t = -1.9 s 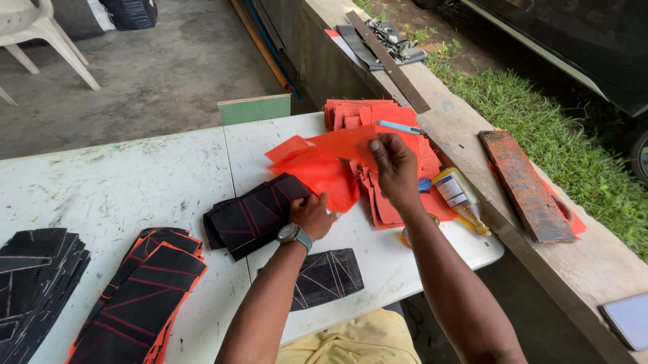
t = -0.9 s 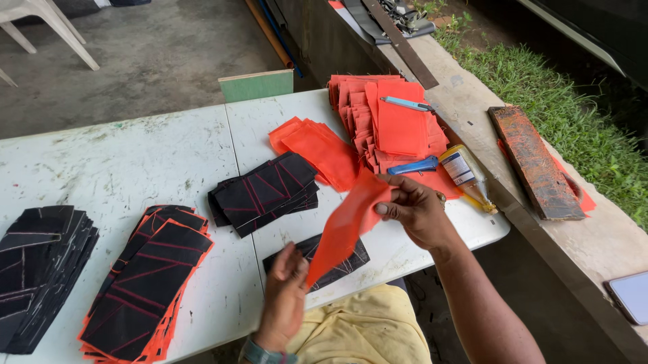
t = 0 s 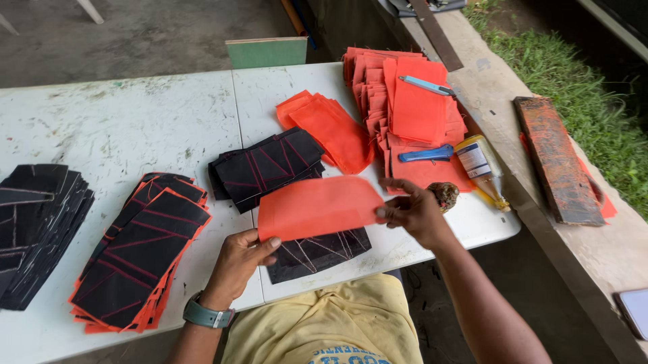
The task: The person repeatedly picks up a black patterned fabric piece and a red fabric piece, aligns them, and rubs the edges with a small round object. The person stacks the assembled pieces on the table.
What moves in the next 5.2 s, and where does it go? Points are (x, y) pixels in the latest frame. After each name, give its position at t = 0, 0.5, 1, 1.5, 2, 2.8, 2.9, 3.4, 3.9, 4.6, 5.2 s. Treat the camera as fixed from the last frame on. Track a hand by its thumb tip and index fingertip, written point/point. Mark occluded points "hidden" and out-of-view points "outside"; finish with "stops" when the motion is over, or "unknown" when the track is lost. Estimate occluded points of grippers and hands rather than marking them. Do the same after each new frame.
red fabric piece: (319, 207) (312, 242) (313, 242) (314, 242) (314, 245) (315, 232) (316, 237) (309, 250) (321, 242) (318, 238) (324, 238)
left hand: (278, 242)/(283, 236) (275, 266)/(269, 266) (278, 274)/(252, 252) (276, 273)/(251, 250) (276, 281)/(246, 255) (310, 286)/(303, 253) (295, 296)/(287, 263) (305, 223)/(295, 210) (303, 222)/(295, 214) (301, 214)/(294, 205) (276, 226)/(267, 209)
right hand: (379, 212)/(381, 182) (365, 240)/(370, 212) (365, 242)/(372, 214) (364, 243)/(373, 216) (362, 249)/(380, 215) (351, 281)/(345, 244) (360, 274)/(354, 240) (328, 249)/(324, 212) (324, 217)/(328, 207) (325, 213)/(328, 201) (309, 249)/(302, 233)

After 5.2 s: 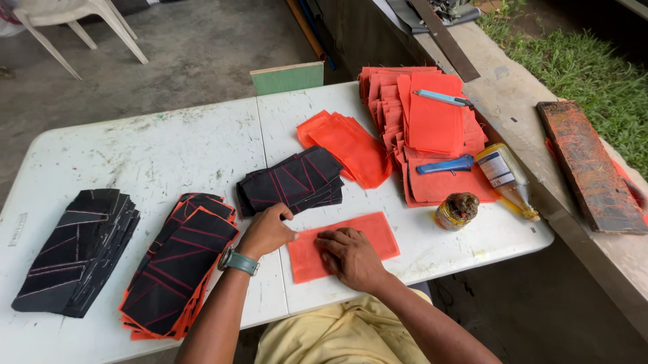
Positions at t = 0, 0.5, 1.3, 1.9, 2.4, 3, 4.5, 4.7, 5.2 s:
red fabric piece: (342, 247) (343, 245) (332, 242) (327, 246) (329, 244) (326, 246) (345, 228) (342, 234) (339, 239)
small round jar with brown crusted top: (457, 210) (457, 210) (457, 210) (457, 210) (457, 210) (457, 210) (402, 204) (399, 205) (383, 211)
left hand: (297, 236)/(288, 220) (291, 227)/(288, 217) (308, 219)/(305, 217) (342, 261)/(342, 250) (347, 260)/(362, 250) (335, 255)/(334, 243) (314, 243)/(336, 224) (309, 250)/(334, 221) (311, 256)/(335, 225)
right hand: (328, 257)/(321, 242) (311, 271)/(303, 243) (355, 217)/(357, 190) (366, 221)/(368, 205) (370, 220)/(374, 201) (342, 250)/(337, 229) (397, 223)/(422, 185) (387, 218)/(408, 184) (377, 223)/(388, 192)

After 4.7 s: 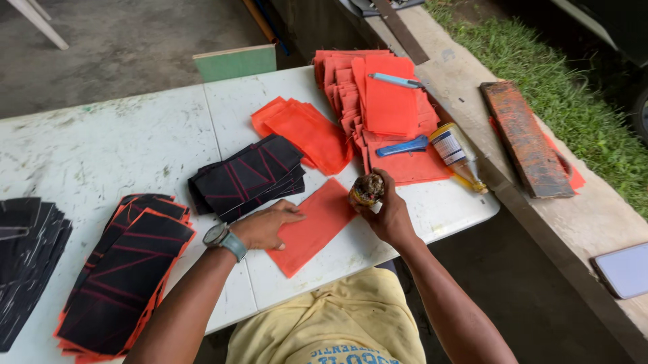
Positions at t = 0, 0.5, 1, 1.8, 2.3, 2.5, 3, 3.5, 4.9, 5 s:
red fabric piece: (312, 226) (309, 231) (313, 225) (309, 225) (313, 227) (313, 222) (307, 224) (309, 221) (323, 228) (327, 229)
small round jar with brown crusted top: (367, 191) (350, 199) (322, 243) (366, 188) (323, 223) (321, 226) (365, 222) (370, 210) (360, 246) (346, 222)
left hand: (279, 246)/(302, 214) (281, 253)/(304, 218) (282, 251)/(304, 216) (279, 252)/(303, 217) (287, 249)/(305, 216) (281, 246)/(303, 214) (324, 229)/(319, 204) (328, 234)/(325, 208) (320, 246)/(308, 193) (320, 248)/(309, 195)
right hand: (355, 205)/(374, 169) (346, 212)/(354, 179) (330, 257)/(326, 223) (362, 207)/(378, 174) (327, 241)/(325, 211) (321, 244)/(320, 211) (360, 240)/(374, 195) (363, 231)/(376, 190) (355, 263)/(370, 215) (339, 236)/(350, 191)

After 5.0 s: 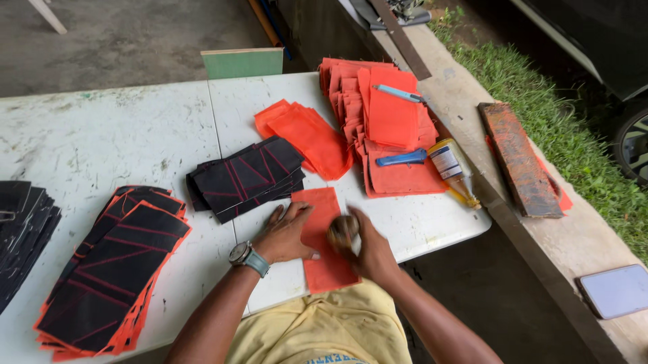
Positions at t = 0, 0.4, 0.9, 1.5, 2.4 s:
red fabric piece: (324, 240) (323, 231) (324, 234) (327, 235) (312, 256)
small round jar with brown crusted top: (344, 234) (348, 237) (341, 188) (328, 175) (351, 281)
left hand: (316, 258)/(308, 205) (316, 250)/(309, 204) (313, 247)/(307, 200) (316, 252)/(310, 203) (295, 263)/(314, 223)
right hand: (337, 247)/(351, 203) (343, 256)/(357, 216) (335, 205)/(353, 164) (319, 191)/(332, 154) (349, 294)/(360, 249)

